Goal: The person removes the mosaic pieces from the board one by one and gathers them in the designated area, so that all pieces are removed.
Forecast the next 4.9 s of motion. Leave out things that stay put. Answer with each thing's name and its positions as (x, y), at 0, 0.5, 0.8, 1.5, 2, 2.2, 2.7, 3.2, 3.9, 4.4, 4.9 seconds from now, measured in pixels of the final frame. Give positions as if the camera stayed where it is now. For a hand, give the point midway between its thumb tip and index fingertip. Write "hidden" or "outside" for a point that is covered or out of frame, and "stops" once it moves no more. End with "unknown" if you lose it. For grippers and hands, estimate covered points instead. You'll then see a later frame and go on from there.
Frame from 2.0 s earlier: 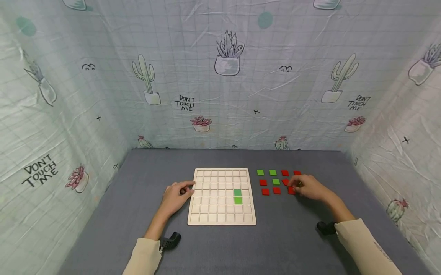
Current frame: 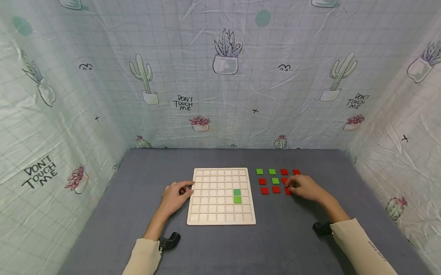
right hand: (286, 189) (278, 186) (265, 184) (235, 189) (232, 195) (232, 195) (232, 195) (231, 197) stops

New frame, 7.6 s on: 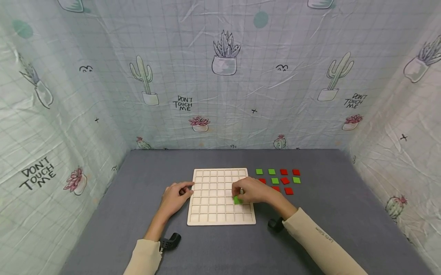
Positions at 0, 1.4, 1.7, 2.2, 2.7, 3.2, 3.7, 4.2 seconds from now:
light green square tile: (237, 200) (300, 188) stops
right hand: (235, 198) (298, 185) (299, 188) (292, 188) (248, 187) (235, 193) stops

